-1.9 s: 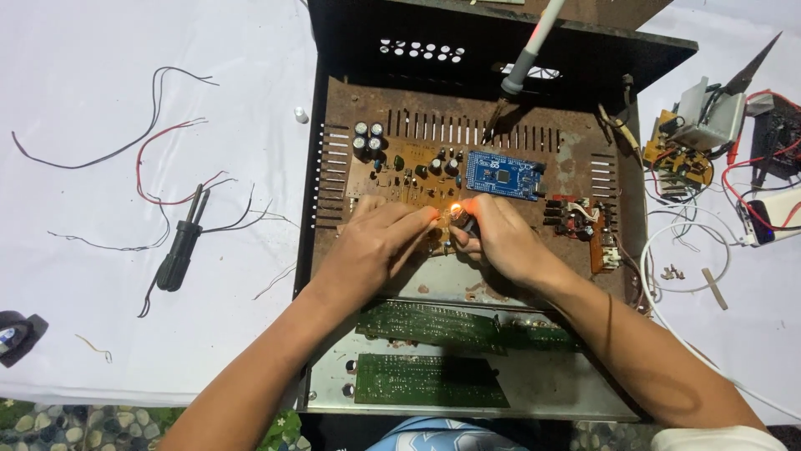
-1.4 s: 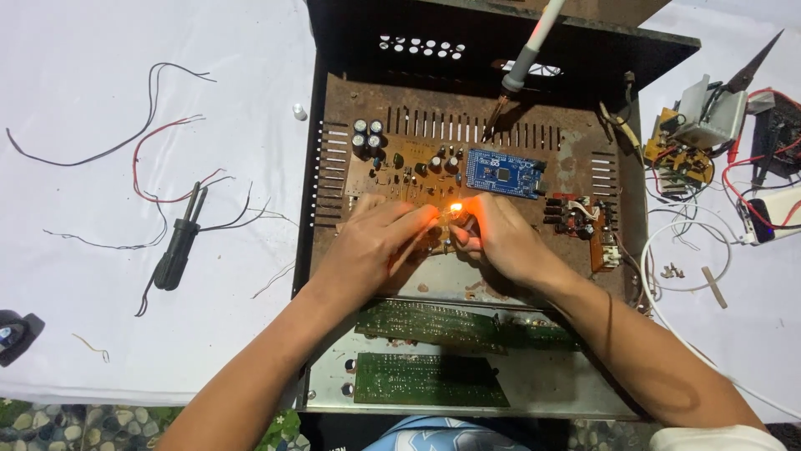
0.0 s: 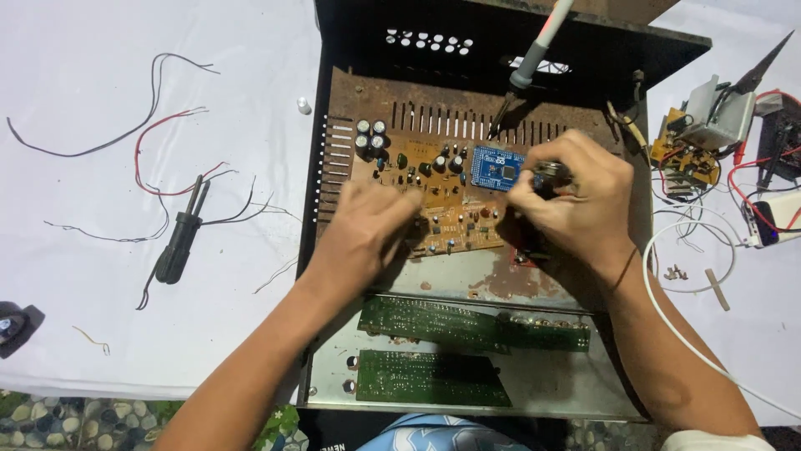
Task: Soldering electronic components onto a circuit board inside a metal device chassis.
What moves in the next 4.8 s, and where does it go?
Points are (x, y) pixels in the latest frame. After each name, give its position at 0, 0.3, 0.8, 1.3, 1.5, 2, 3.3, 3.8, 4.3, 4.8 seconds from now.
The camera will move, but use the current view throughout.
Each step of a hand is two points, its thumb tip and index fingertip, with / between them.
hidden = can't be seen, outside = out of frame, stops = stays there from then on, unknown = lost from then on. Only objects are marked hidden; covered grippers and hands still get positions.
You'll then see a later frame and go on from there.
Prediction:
dark cigarette lighter: (548, 178) (544, 179) (587, 163) (524, 197) (495, 213) (500, 212) (517, 197) stops
thin yellow wire: (438, 197) (442, 195) (436, 196) (452, 206) (443, 211) (442, 212) (434, 205) stops
left hand: (416, 224)/(432, 205) (423, 221)/(434, 201) (422, 217)/(428, 192) (426, 235)/(434, 209) (408, 238)/(417, 229) (408, 229)/(412, 229) (409, 231)/(408, 238) (410, 231)/(405, 241) (404, 242)/(411, 233) (397, 237)/(409, 239)
right hand: (527, 167)/(527, 168) (514, 179)/(514, 184) (556, 166)/(546, 165) (492, 201)/(483, 190) (470, 217)/(462, 207) (480, 214)/(465, 204) (488, 198)/(485, 190) (487, 195)/(486, 189) (492, 196)/(484, 193) (494, 196)/(486, 191)

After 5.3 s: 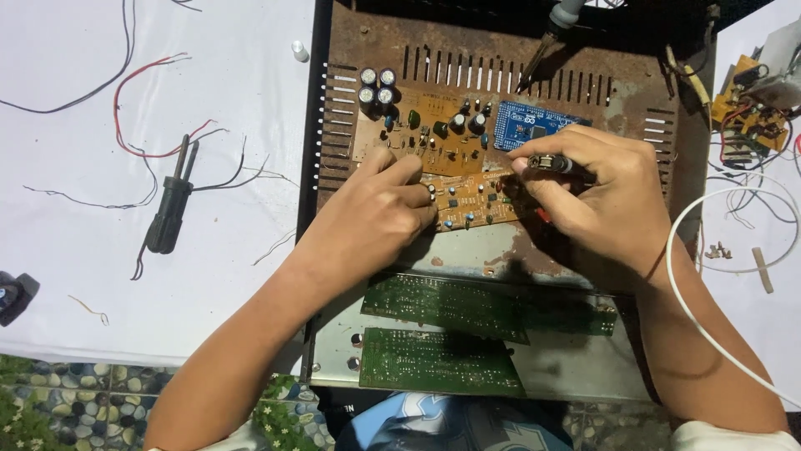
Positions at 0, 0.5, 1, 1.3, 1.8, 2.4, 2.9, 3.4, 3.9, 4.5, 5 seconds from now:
dark cigarette lighter: (552, 164) (549, 164) (492, 202) (492, 201) (487, 204) (509, 180) (792, 78) hidden hidden hidden hidden
thin yellow wire: (456, 174) (462, 175) (459, 181) (462, 180) (460, 181) (462, 175) (443, 165) (423, 156) stops
left hand: (416, 221)/(410, 218) (424, 227)/(411, 223) (434, 226)/(415, 228) (437, 224)/(417, 229) (433, 223)/(417, 222) (428, 221)/(414, 225) (407, 209)/(443, 190) outside/(76, 80) (240, 66)/(234, 150) (167, 51)/(216, 134) (170, 50)/(217, 138)
right hand: (519, 164)/(514, 158) (517, 166)/(512, 157) (486, 209)/(470, 191) (488, 208)/(466, 187) (481, 210)/(464, 190) (496, 197)/(487, 173) (758, 89)/(741, 81) (720, 133)/(737, 133) (524, 236)/(528, 168) (490, 248)/(496, 184) (484, 246)/(496, 182)

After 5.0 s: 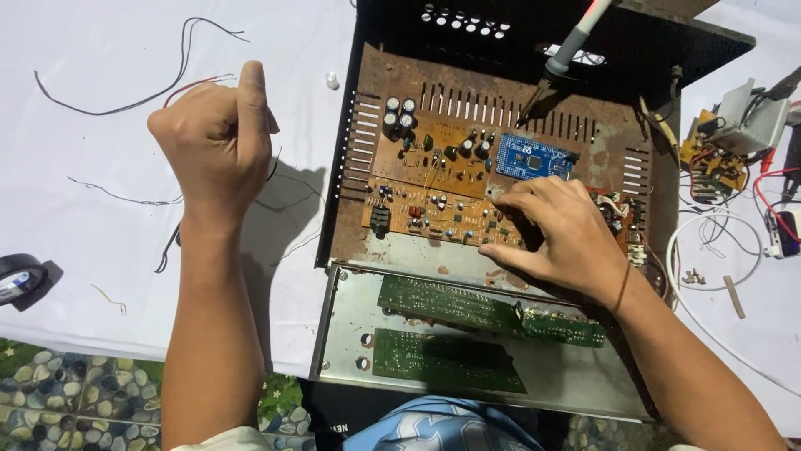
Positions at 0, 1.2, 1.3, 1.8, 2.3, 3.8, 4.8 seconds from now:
white and grey soldering iron: (577, 36) (577, 36) (577, 36) (577, 36) (587, 29) (541, 198) (548, 194)
left hand: (247, 67)/(267, 142) (251, 70)/(268, 143) (251, 70)/(268, 140) (278, 79)/(286, 142) (294, 85)/(307, 134) (325, 99)/(324, 106) (328, 101)/(324, 114)
right hand: (486, 257)/(498, 200) (451, 187)/(442, 142) (457, 184)/(443, 142) (556, 54)/(562, 42) outside/(626, 8) (538, 175)/(547, 168) (538, 174)/(549, 164)

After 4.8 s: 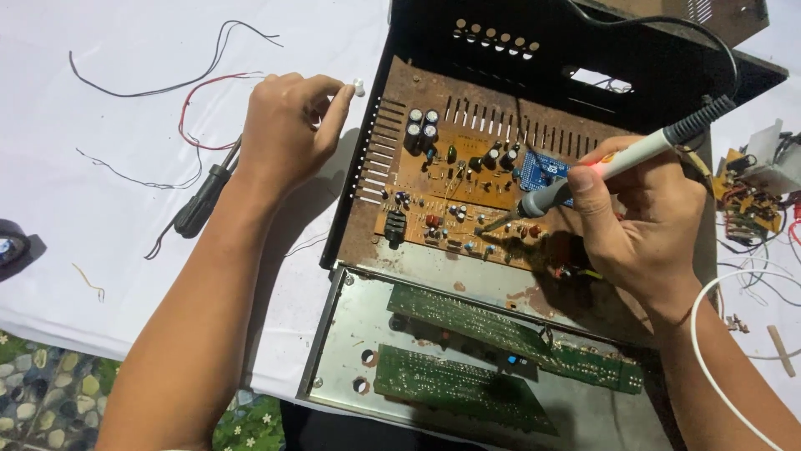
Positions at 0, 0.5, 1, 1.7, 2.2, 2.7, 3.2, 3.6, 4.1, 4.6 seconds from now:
left hand: (354, 90)/(348, 106) (357, 95)/(357, 104) (370, 106)/(366, 101) stops
right hand: (577, 170)/(589, 161) (573, 170)/(589, 163) (569, 172)/(586, 165) (567, 168)/(587, 164) (564, 171)/(583, 165) (561, 175)/(581, 161) stops

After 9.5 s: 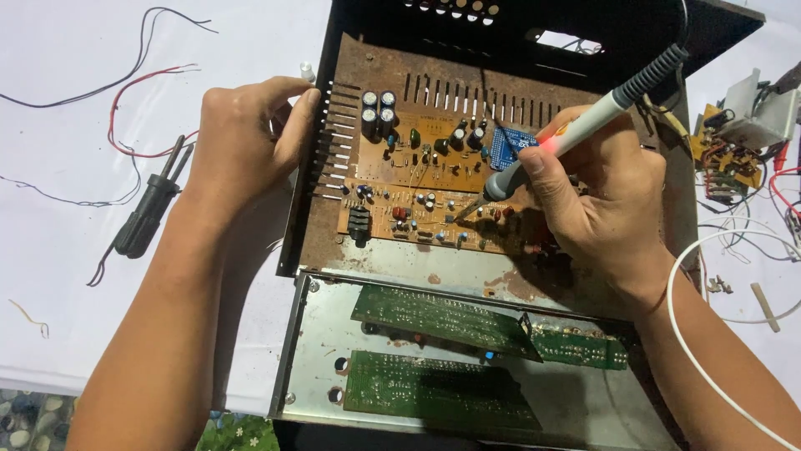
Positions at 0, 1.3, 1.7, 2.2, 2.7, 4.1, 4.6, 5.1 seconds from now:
white and grey soldering iron: (562, 139) (564, 140) (564, 140) (563, 140) (563, 140) (563, 139) (563, 139) (580, 139)
right hand: (527, 152)/(550, 139) (528, 153)/(553, 138) (529, 152)/(549, 140) (529, 151)/(550, 137) (531, 148)/(552, 134) (531, 149)/(553, 133) (530, 148)/(552, 135) (543, 146)/(564, 134)

